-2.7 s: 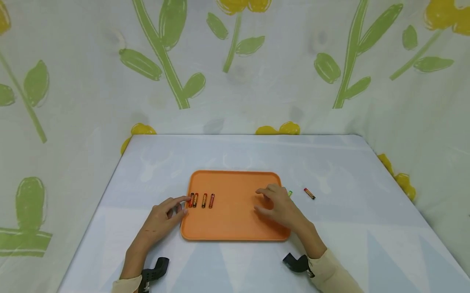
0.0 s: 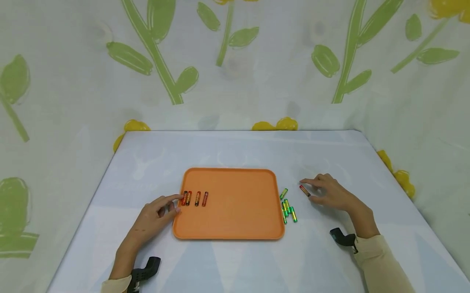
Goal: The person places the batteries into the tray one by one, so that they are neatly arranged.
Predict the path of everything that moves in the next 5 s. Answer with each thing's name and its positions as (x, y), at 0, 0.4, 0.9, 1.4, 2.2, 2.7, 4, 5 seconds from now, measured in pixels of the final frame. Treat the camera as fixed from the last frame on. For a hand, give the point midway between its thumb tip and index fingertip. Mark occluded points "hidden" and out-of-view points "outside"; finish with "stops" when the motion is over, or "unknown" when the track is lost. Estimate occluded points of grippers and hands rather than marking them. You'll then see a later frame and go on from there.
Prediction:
red and black battery: (305, 190) (304, 193) (297, 195) (281, 199) (249, 205) (236, 206) (212, 197) (211, 198)
right hand: (305, 192) (304, 195) (296, 199) (280, 204) (249, 209) (234, 210) (210, 201) (217, 201)

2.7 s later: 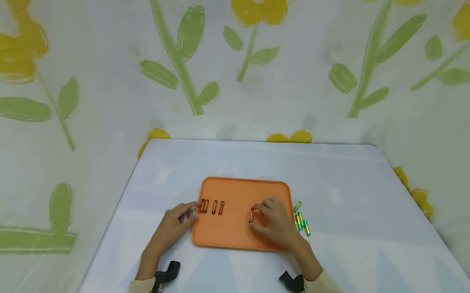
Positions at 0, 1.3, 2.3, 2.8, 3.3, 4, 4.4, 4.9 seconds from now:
red and black battery: (251, 216) (228, 207) stops
right hand: (249, 220) (226, 209) (233, 210) (248, 211) (267, 209) (286, 207) (293, 207) (297, 208)

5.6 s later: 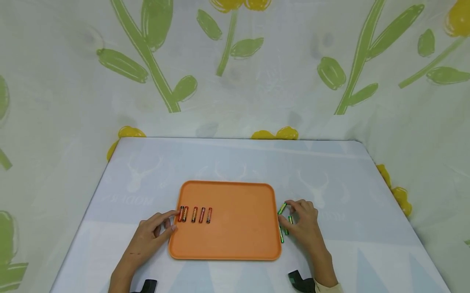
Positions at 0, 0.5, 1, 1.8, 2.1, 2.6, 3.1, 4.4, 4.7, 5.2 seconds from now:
green battery: (282, 208) (272, 210) (253, 215) (228, 217) (223, 216) (216, 215) stops
right hand: (281, 212) (271, 214) (251, 218) (226, 220) (221, 220) (214, 218) (213, 218) (246, 223) (259, 223) (271, 228)

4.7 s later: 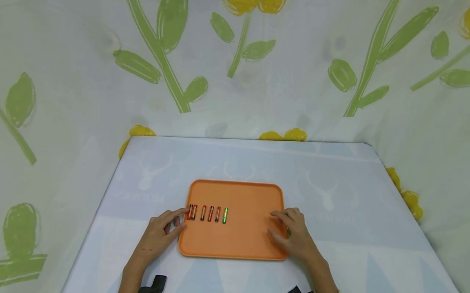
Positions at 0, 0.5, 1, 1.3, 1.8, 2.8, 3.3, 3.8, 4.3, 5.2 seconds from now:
green battery: (289, 235) (289, 235) (289, 233) (289, 234) (290, 237) (281, 227) (263, 223) (246, 216) (237, 216) (233, 216)
right hand: (268, 223) (280, 228) (285, 233) (287, 235) (289, 238) (278, 227) (261, 225) (244, 219) (235, 219) (233, 219)

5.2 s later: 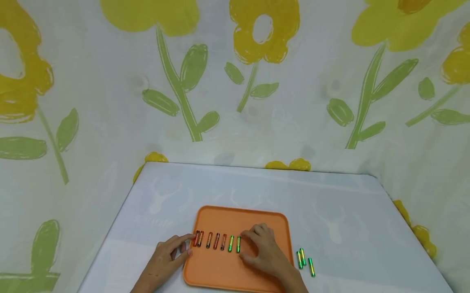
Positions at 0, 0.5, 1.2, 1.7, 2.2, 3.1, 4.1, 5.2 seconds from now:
green battery: (300, 260) (300, 260) (300, 260) (300, 260) (299, 258) (293, 255) (261, 249) (248, 245)
right hand: (239, 247) (258, 246) (282, 250) (291, 254) (295, 261) (290, 257) (259, 251) (245, 249)

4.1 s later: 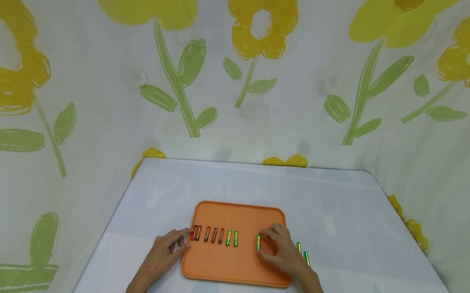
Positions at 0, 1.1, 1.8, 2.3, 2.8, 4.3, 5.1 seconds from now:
green battery: (258, 243) (246, 239) stops
right hand: (256, 245) (243, 243) (241, 241) (250, 240) (269, 242) (299, 253) (289, 249)

